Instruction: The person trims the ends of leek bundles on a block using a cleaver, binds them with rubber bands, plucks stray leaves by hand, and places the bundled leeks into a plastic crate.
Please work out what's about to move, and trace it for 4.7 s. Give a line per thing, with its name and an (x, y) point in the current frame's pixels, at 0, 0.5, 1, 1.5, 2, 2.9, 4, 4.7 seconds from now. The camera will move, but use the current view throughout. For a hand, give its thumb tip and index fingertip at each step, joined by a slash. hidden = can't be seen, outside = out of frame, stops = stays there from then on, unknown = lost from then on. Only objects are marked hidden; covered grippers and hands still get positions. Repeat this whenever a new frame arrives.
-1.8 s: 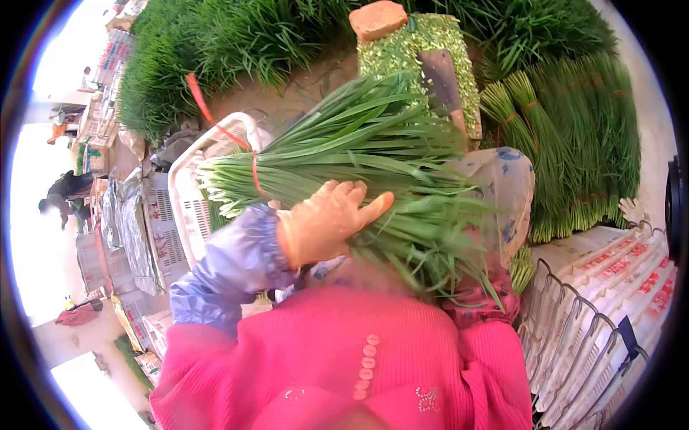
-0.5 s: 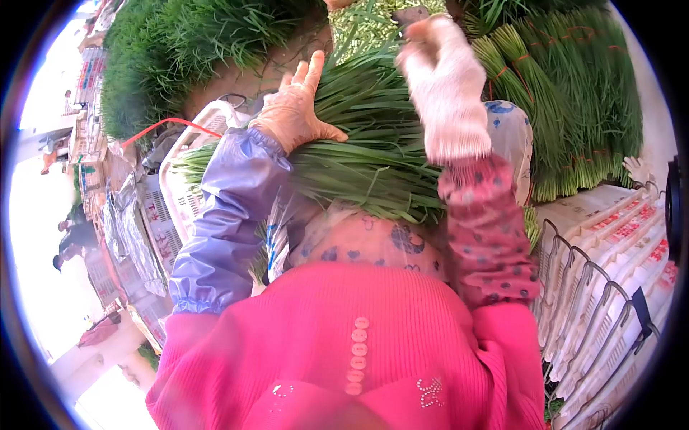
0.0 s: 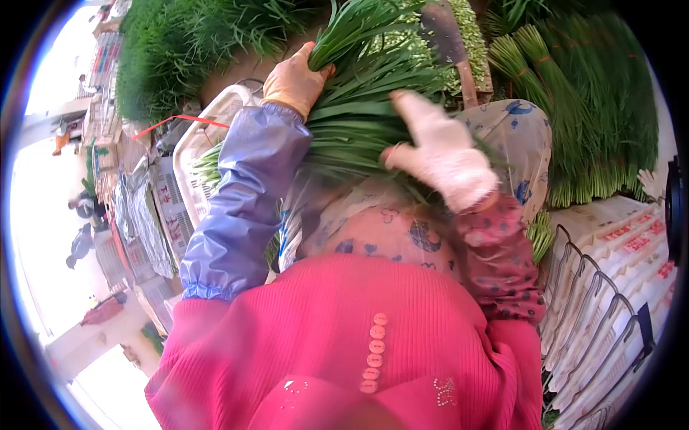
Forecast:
leek bundle tied with a red band: (344, 116) (338, 113) (352, 84) (338, 72) (321, 79) (282, 90) (295, 92) (284, 95)
left hand: (333, 67)/(309, 42) (330, 68)/(302, 42) (316, 61)/(299, 52) (297, 58)/(290, 53) (295, 55)/(284, 53) (252, 65)/(242, 63) (263, 59)/(250, 57) (262, 63)/(249, 61)
right hand: (393, 148)/(400, 97) (341, 147)/(359, 139) (339, 134)/(344, 111) (318, 151)/(302, 126) (313, 147)/(309, 126) (309, 135)/(299, 114) (300, 100)/(315, 95) (291, 123)/(293, 110)

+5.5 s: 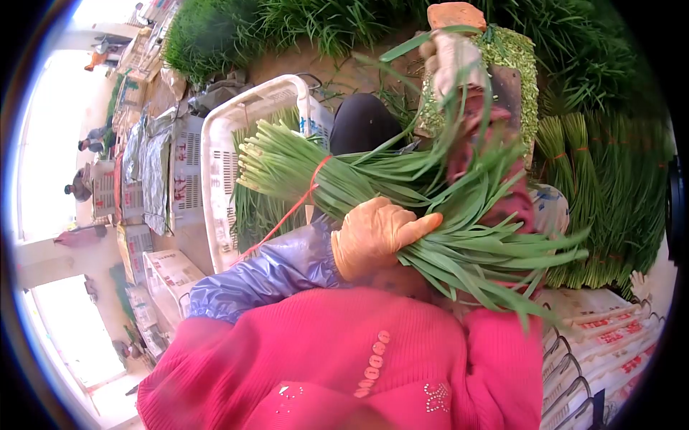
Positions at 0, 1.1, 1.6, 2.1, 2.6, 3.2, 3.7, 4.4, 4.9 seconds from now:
leek bundle tied with a red band: (393, 193) (370, 125) (371, 119) (372, 143) (375, 181) (368, 180) (381, 186) (373, 188) (354, 172)
left hand: (406, 245)/(438, 209) (347, 75)/(339, 62) (347, 89)/(335, 74) (359, 134)/(354, 119) (403, 217)/(438, 194) (405, 221)/(432, 200) (404, 227)/(434, 206) (401, 228)/(433, 213) (356, 265)/(365, 252)
right hand: (437, 32)/(429, 33) (387, 187)/(390, 148) (436, 185)/(446, 167) (441, 225)/(449, 204) (481, 192)/(475, 179) (435, 172)/(441, 168) (470, 217)/(460, 202) (455, 224)/(455, 221) (420, 233)/(423, 161)

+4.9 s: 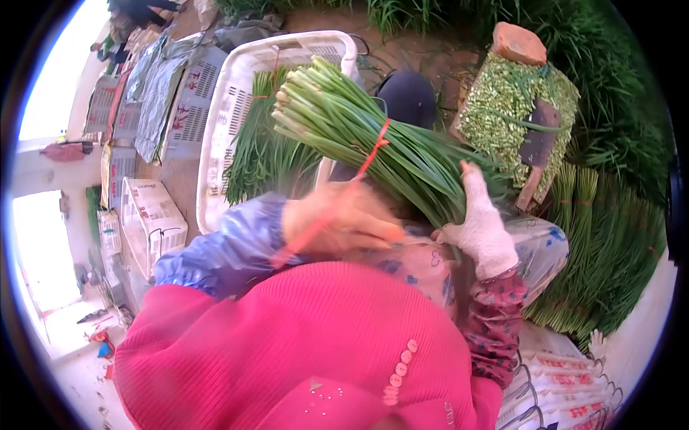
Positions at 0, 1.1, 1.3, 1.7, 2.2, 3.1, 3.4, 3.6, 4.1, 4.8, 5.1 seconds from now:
leek bundle tied with a red band: (393, 150) (402, 111) (407, 114) (424, 118) (384, 70) (509, 103) (515, 96) (506, 96) (504, 96) (502, 98) (513, 95)
cleaver with a wooden handle: (539, 138) (539, 138) (539, 138) (539, 138) (539, 138) (539, 136) (553, 127) (578, 130) (556, 125) (547, 125) (545, 93)
left hand: (378, 248)/(395, 237) (342, 81)/(399, 66) (343, 95)/(397, 64) (373, 111)/(448, 66) (342, 42)/(395, 37) (492, 119)/(515, 85) (511, 132)/(543, 74) (517, 135)/(536, 78) (516, 127)/(524, 88) (516, 127)/(521, 98) (508, 128)/(539, 76)
right hand: (439, 231)/(464, 163) (430, 92)/(452, 47) (447, 73)/(453, 35) unknown

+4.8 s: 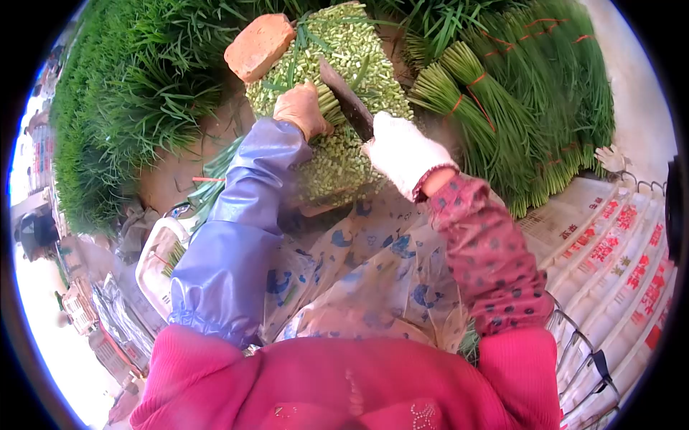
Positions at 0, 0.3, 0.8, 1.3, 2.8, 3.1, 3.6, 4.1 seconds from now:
leek bundle tied with a red band: (291, 124) (286, 122) (177, 145) (181, 231) (197, 322) (205, 333) (205, 356) (205, 346)
cleaver with a wooden handle: (347, 99) (317, 64) (328, 74) (332, 97) stops
left hand: (329, 130)/(307, 95) (318, 150)/(286, 69) (164, 126)/(156, 101) (122, 295)/(112, 244) (154, 342)/(128, 279) (159, 344)/(132, 282) (179, 363)/(151, 304) (175, 346)/(160, 278)
right hand: (371, 143)/(377, 134) (346, 108)/(352, 100) (316, 130)/(328, 95) (369, 217)/(377, 186) (265, 315)/(237, 308) (278, 330)/(261, 341) (361, 333)/(358, 317) (265, 372)/(241, 375)

